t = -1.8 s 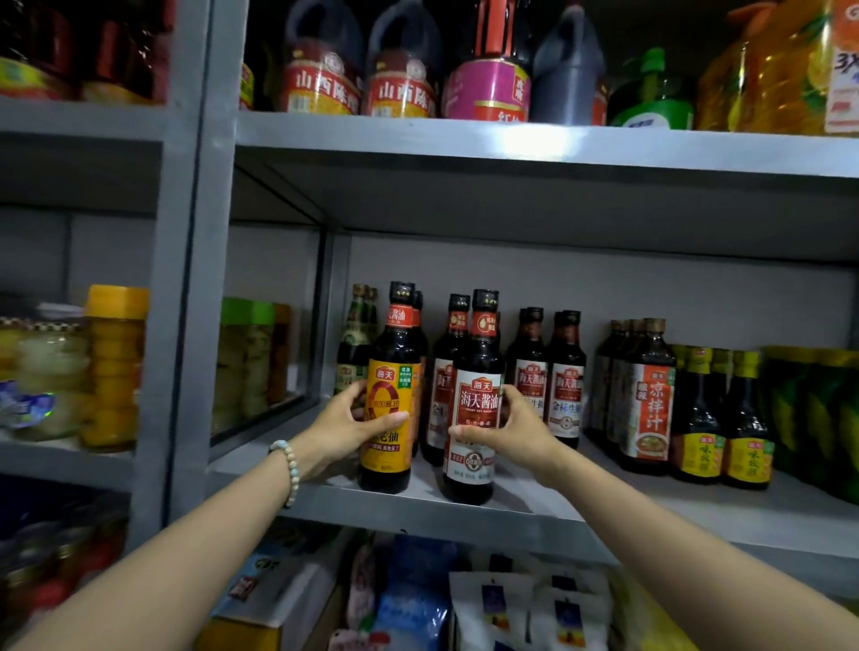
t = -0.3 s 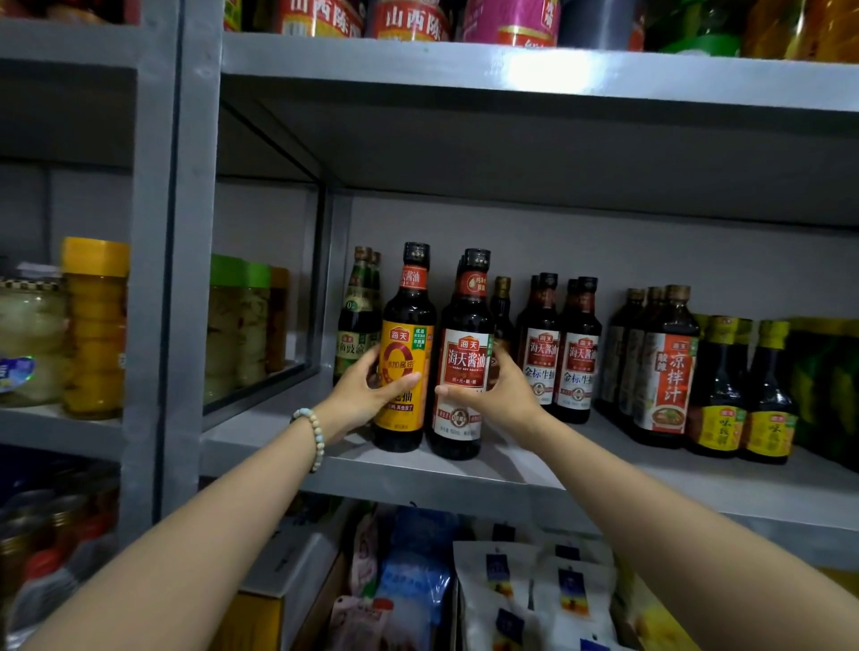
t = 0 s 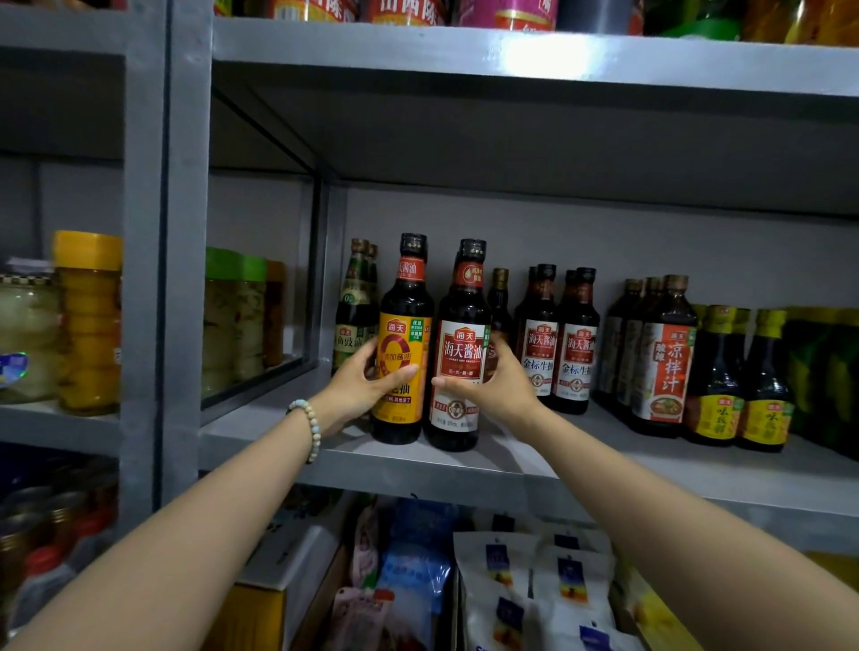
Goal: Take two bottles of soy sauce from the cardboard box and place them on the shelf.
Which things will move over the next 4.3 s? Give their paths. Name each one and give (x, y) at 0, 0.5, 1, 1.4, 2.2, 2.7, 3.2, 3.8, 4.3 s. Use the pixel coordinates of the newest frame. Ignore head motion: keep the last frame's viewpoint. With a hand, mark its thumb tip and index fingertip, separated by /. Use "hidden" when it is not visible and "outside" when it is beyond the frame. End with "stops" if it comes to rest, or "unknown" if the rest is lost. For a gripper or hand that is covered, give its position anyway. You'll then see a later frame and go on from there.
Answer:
left hand: (417, 366)/(394, 335) (420, 367)/(393, 335) (456, 378)/(414, 322) (792, 538)/(700, 437) outside outside outside outside outside
right hand: (436, 382)/(471, 333) (435, 383)/(468, 341) (562, 394)/(573, 369) outside/(820, 483) outside outside outside outside outside

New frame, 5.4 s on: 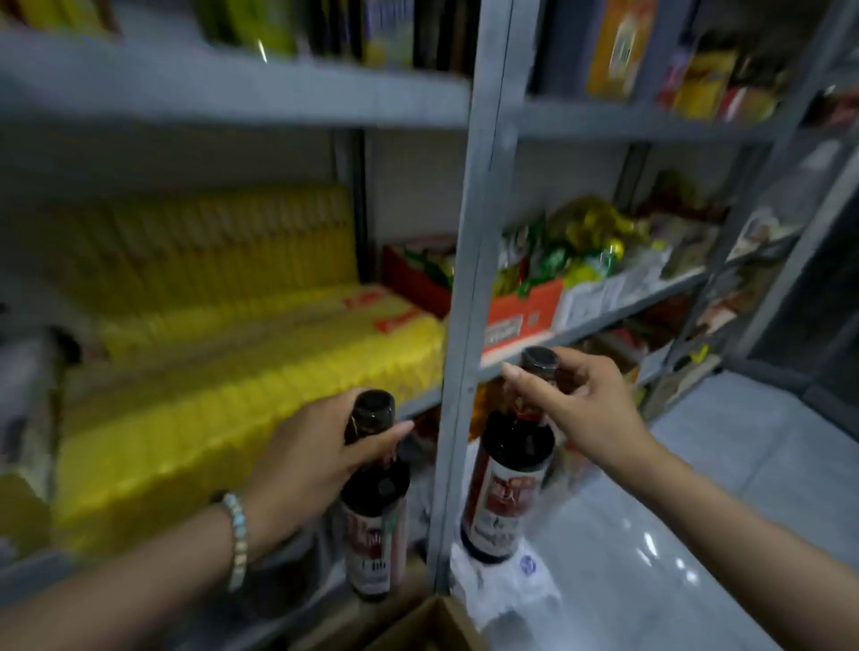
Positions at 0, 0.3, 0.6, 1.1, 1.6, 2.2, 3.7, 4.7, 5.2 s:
red-and-white-label soy sauce bottle: (374, 503) hidden hidden hidden hidden outside outside outside outside
red-and-white-label soy sauce bottle: (510, 463) outside hidden outside outside outside outside outside outside
left hand: (417, 423)/(385, 431) outside unknown
right hand: (504, 370)/(504, 378) outside unknown

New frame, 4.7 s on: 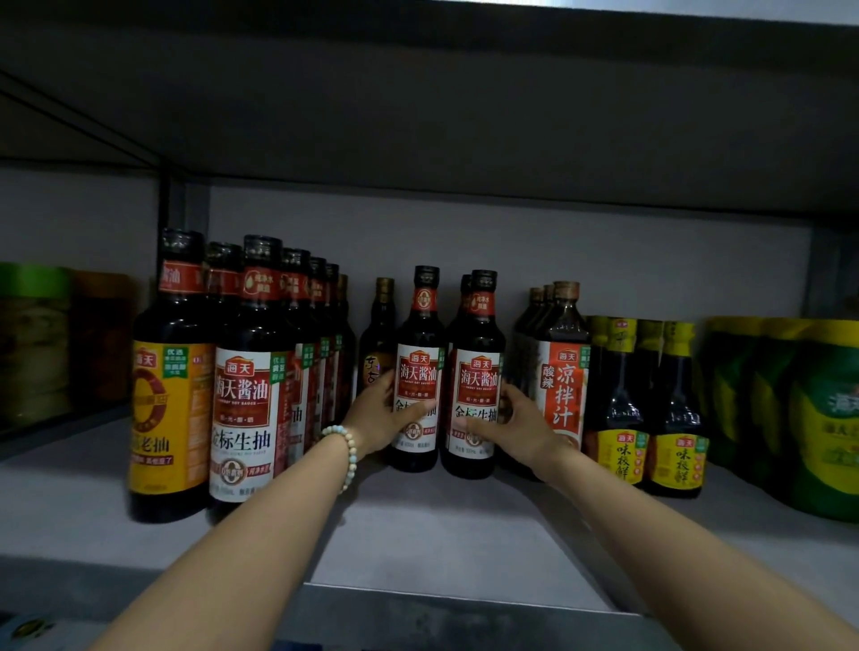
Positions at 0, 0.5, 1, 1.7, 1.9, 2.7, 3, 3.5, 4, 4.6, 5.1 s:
red-and-white-label soy sauce bottle: (417, 376) (418, 375) (417, 375) (464, 415) stops
left hand: (437, 404)/(420, 372) (438, 405)/(420, 367) (440, 398)/(404, 367) outside outside outside outside outside outside outside outside
right hand: (455, 423)/(475, 389) (452, 421)/(471, 387) (455, 420)/(481, 393) outside/(848, 591) outside unknown

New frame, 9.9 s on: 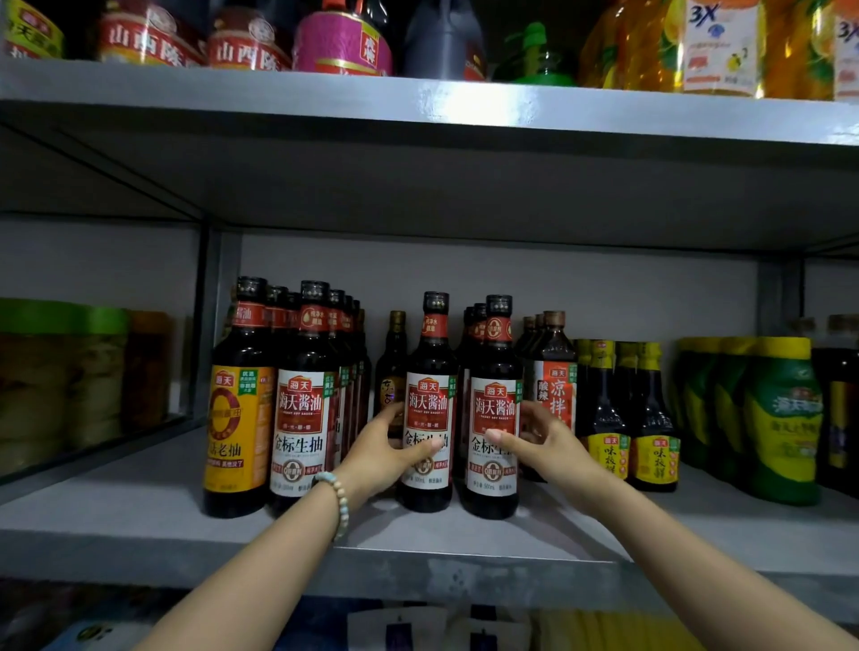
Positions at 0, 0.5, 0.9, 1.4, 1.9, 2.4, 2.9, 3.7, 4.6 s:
left hand: (444, 444)/(414, 403) (444, 435)/(414, 398) (445, 435)/(415, 397) (446, 433)/(421, 397) (444, 431)/(419, 397) (446, 435)/(420, 401) (502, 469)/(454, 423) outside unknown
right hand: (488, 432)/(502, 399) (487, 429)/(499, 406) (486, 428)/(497, 405) (484, 426)/(495, 404) (484, 425)/(495, 403) (484, 427)/(497, 405) (630, 464)/(613, 443) outside unknown

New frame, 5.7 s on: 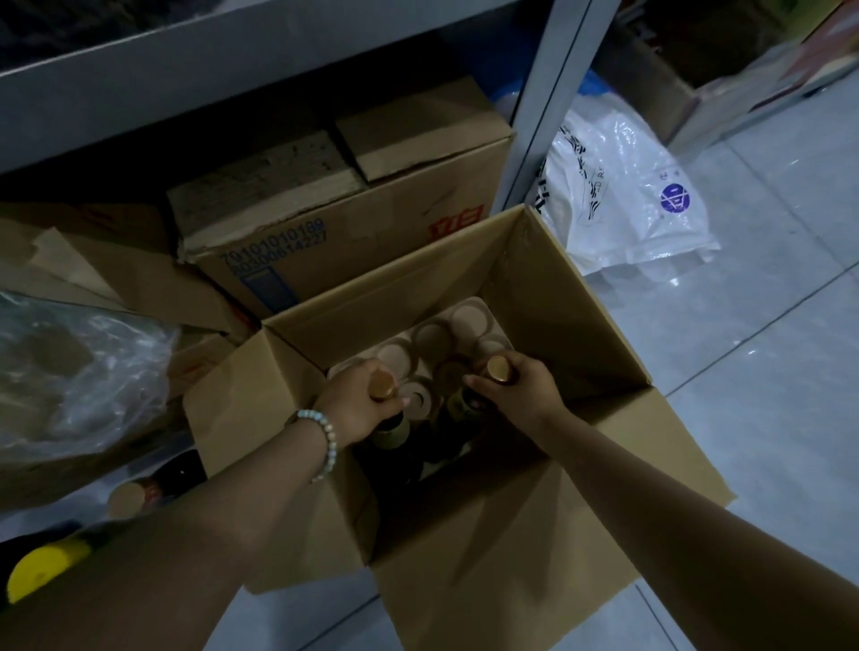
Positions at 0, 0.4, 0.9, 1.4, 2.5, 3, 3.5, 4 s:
green-label gold-capped bottle: (391, 432) (391, 414) outside hidden hidden hidden hidden hidden
left hand: (409, 398)/(395, 388) (408, 378)/(397, 366) (417, 8)/(358, 44) unknown
right hand: (463, 378)/(476, 363) (465, 362)/(469, 358) (746, 18)/(733, 65) unknown

